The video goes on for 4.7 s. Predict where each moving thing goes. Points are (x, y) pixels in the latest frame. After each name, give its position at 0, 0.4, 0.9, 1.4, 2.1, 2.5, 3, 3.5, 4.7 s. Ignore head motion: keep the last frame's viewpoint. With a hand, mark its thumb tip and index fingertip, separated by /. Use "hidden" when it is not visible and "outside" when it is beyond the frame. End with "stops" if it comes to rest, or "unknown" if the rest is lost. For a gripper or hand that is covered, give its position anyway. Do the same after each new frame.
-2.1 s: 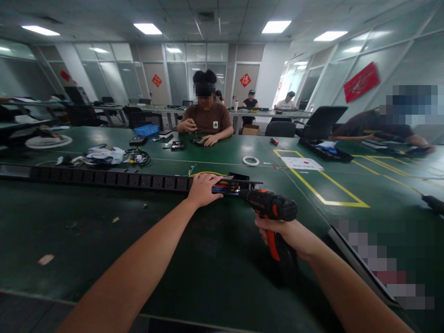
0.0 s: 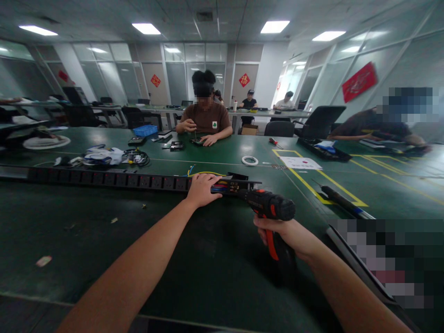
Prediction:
right hand: (253, 220)/(258, 226) (253, 221)/(258, 226) (254, 222)/(259, 227) (254, 222)/(258, 227) (254, 221)/(259, 227) (254, 222)/(260, 229) (253, 220)/(258, 226) (253, 219)/(252, 218) (253, 221)/(262, 230)

